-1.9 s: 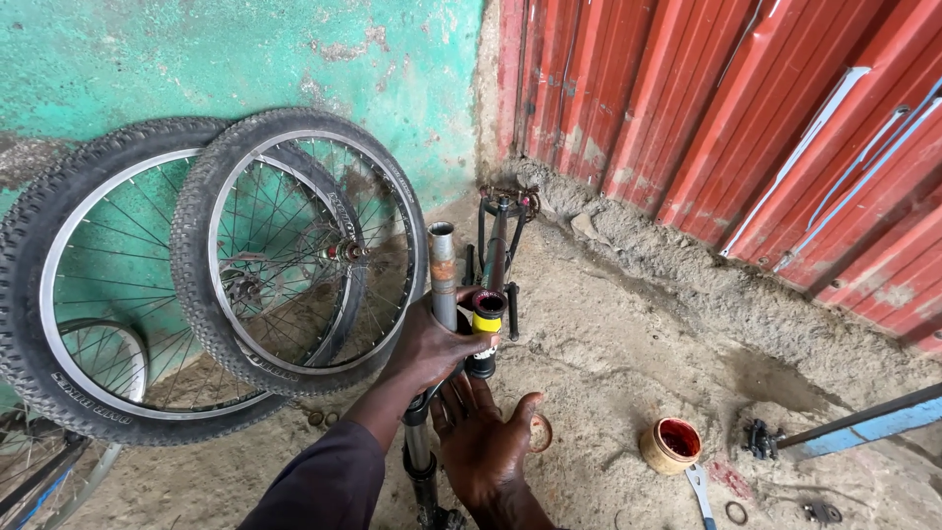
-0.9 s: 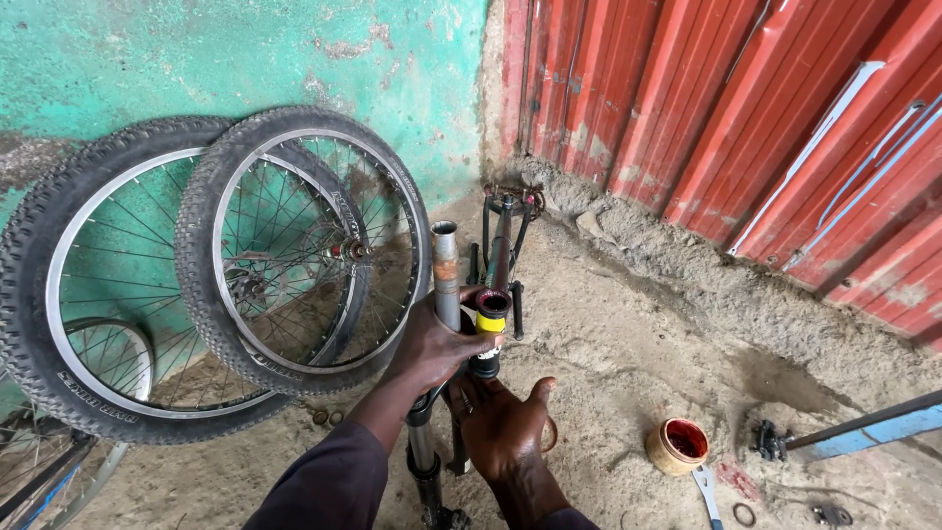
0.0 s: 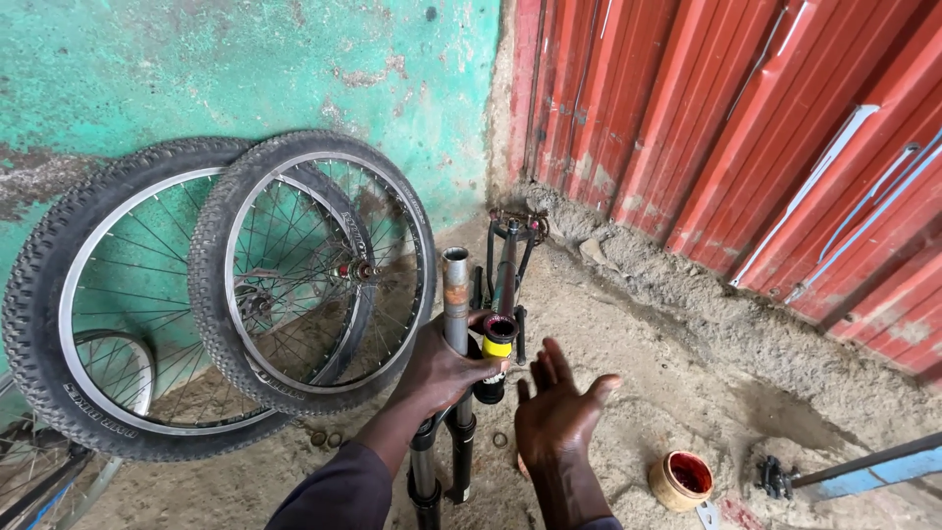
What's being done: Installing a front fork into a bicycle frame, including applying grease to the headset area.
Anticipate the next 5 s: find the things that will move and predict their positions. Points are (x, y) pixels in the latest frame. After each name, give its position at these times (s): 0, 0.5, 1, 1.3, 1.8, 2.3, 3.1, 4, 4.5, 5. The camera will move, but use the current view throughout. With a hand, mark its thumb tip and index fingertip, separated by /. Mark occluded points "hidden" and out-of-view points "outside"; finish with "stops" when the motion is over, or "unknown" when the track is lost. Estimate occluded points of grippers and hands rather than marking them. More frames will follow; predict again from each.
black suspension fork with metal steerer: (434, 423) (430, 422) (429, 425) (432, 423) (432, 424) (436, 427) (428, 413) (466, 449) (464, 433) (473, 390)
dark bicycle frame with yellow label: (505, 291) (496, 289) (496, 290) (494, 289) (487, 293) (488, 300) (505, 294) (506, 285) (519, 285) (557, 222)
left hand: (506, 375)/(492, 315) (504, 372)/(493, 318) (501, 373)/(489, 317) (501, 373)/(489, 320) (498, 370)/(491, 326) (504, 372)/(493, 323) (475, 367)/(469, 363) (447, 458)/(453, 445) (420, 447)/(434, 433) (469, 416)/(471, 404)
right hand: (627, 389)/(546, 337) (628, 328)/(508, 310) (599, 330)/(510, 348) (542, 362)/(507, 316) (566, 355)/(508, 312) (530, 365)/(514, 319) (492, 346)/(510, 309) (485, 345)/(491, 309) (523, 301)/(514, 294) (596, 120)/(590, 145)

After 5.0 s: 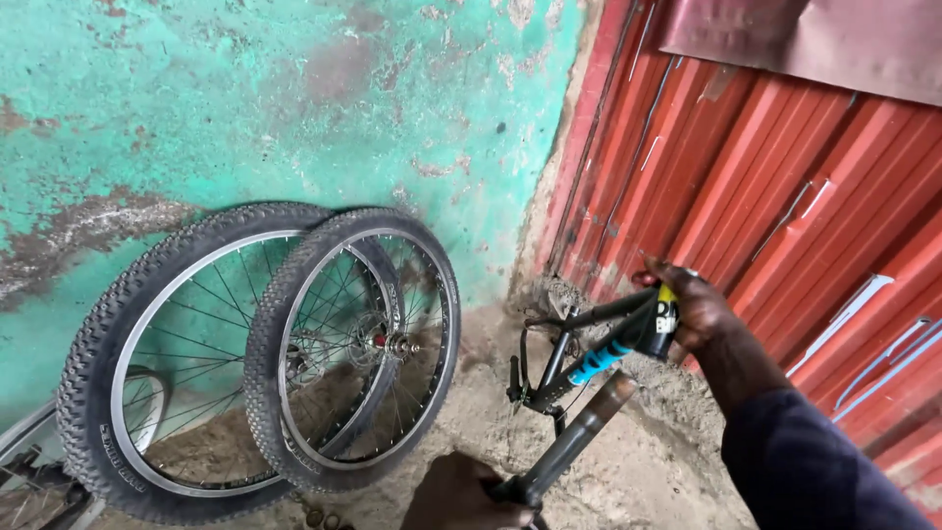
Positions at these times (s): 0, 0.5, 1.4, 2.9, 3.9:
black suspension fork with metal steerer: (523, 492) (558, 453) (565, 443) (553, 472) (546, 477)
dark bicycle frame with yellow label: (603, 336) (595, 323) (597, 317) (565, 368) (564, 377)
left hand: (519, 521)/(517, 507) (560, 471)/(547, 473) (565, 459)/(553, 460) (549, 479)/(543, 476) (546, 490)/(545, 481)
right hand: (653, 257)/(638, 274) (641, 235)/(632, 244) (642, 236)/(637, 247) (588, 328)/(578, 338) (581, 341)/(574, 341)

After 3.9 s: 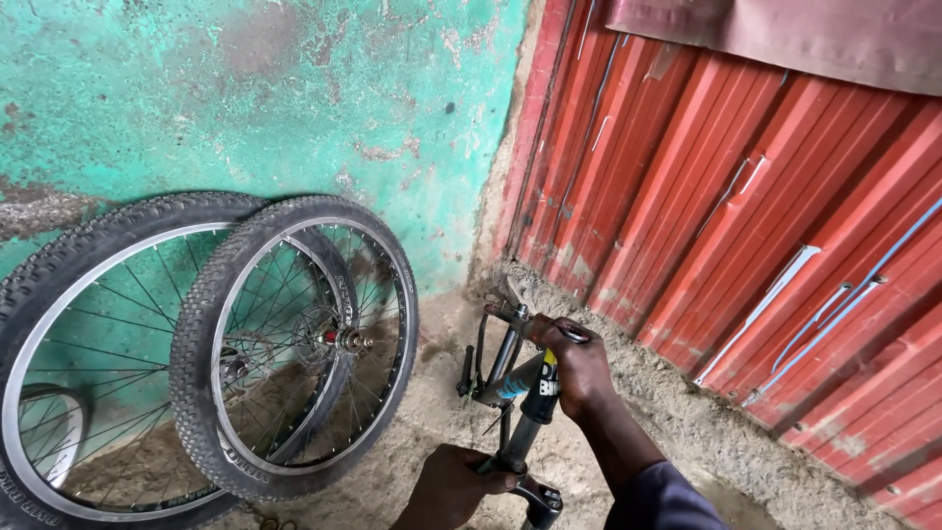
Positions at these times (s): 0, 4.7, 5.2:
dark bicycle frame with yellow label: (523, 368) (540, 328) (534, 330)
right hand: (538, 330)/(532, 329) (512, 364)/(520, 369) (501, 375)/(511, 384)

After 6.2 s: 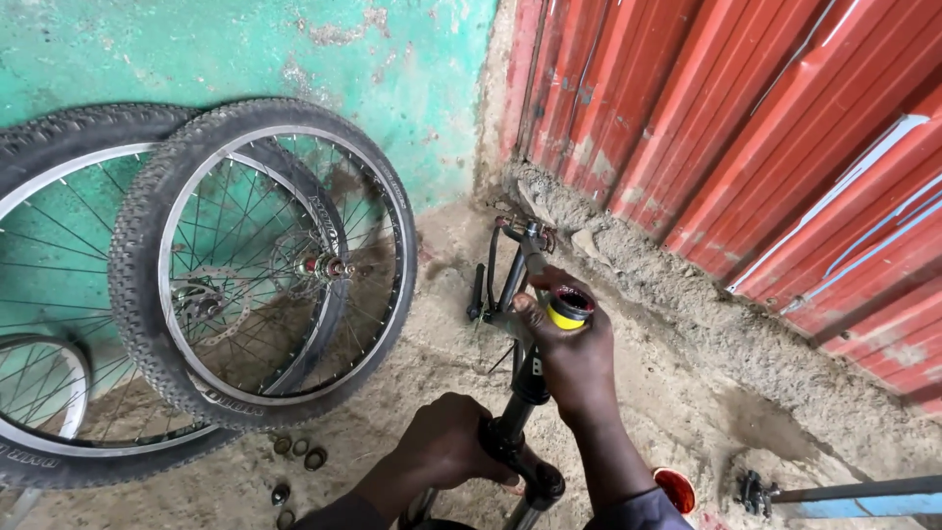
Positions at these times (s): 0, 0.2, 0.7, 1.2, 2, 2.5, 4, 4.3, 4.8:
black suspension fork with metal steerer: (506, 443) (504, 444) (502, 431) (508, 426) (509, 388) (520, 398) (543, 363) (541, 346) (496, 376)
dark bicycle frame with yellow label: (533, 280) (534, 276) (525, 307) (532, 300) (533, 258) (526, 278) (545, 277) (544, 267) (532, 309)
left hand: (507, 487)/(483, 459) (505, 489)/(488, 459) (489, 411)/(509, 443) (462, 390)/(519, 392) (484, 364)/(508, 366) (460, 358)/(525, 348) (490, 317)/(546, 322) (503, 303)/(537, 309) (517, 328)/(542, 344)
right hand: (517, 308)/(534, 284) (516, 309)/(524, 297) (507, 290)/(535, 270) (529, 289)/(536, 276) (512, 298)/(522, 285) (522, 300)/(530, 290) (603, 301)/(607, 270) (633, 311)/(619, 299) (555, 305)/(580, 281)

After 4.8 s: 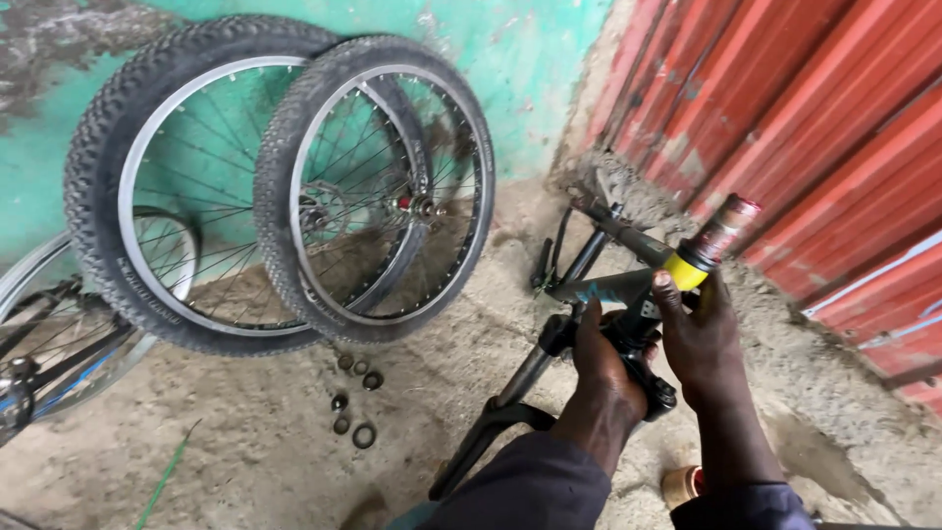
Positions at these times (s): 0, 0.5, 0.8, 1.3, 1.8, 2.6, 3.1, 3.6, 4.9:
black suspension fork with metal steerer: (567, 336) (573, 347) (570, 347) (567, 349) (627, 378) (600, 364) (592, 367) (598, 375) (570, 372)
dark bicycle frame with yellow label: (626, 275) (629, 283) (630, 284) (629, 284) (647, 285) (637, 260) (629, 268) (641, 274) (609, 293)
left hand: (596, 296)/(618, 316) (613, 302)/(627, 325) (607, 299)/(627, 324) (592, 306)/(620, 323) (593, 330)/(641, 340) (557, 320)/(607, 345) (560, 326)/(609, 350) (592, 355)/(550, 370) (383, 396)/(381, 402)
right hand: (654, 272)/(677, 259) (654, 269)/(674, 268) (653, 264)/(676, 267) (652, 259)/(670, 272) (677, 270)/(683, 252) (650, 250)/(666, 232) (647, 255)/(659, 237) (649, 258)/(652, 240) (642, 263)/(630, 261)

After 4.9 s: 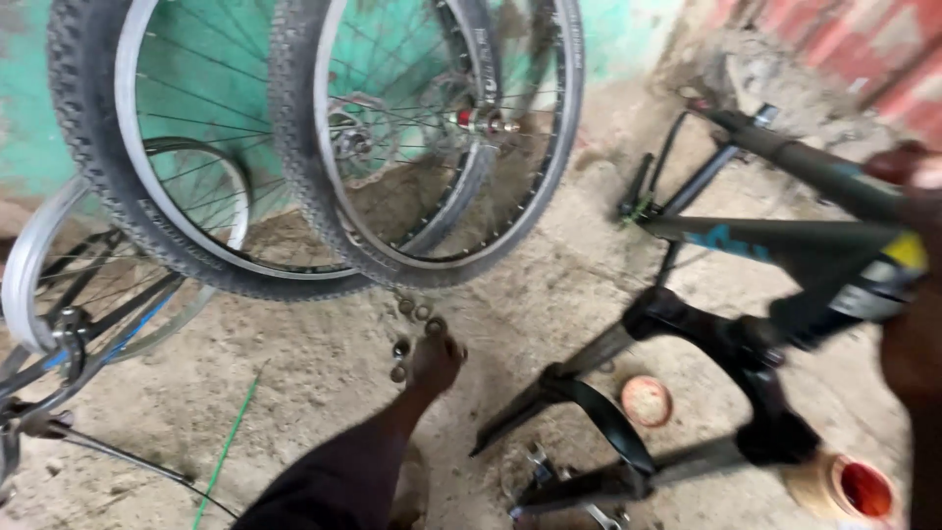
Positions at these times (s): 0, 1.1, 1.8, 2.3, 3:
black suspension fork with metal steerer: (721, 353) (806, 397) (747, 362) (753, 377) (671, 328)
dark bicycle frame with yellow label: (810, 228) (920, 174) (866, 156) (888, 189) outside
left hand: (455, 341)/(454, 347) (847, 301)/(851, 196) (875, 227)/(805, 188) (813, 314)/(787, 217) (618, 324)/(616, 327)
right hand: (904, 171)/(864, 169) (907, 179)/(932, 136) (828, 306)/(808, 251) (910, 174)/(900, 147) (887, 140)/outside

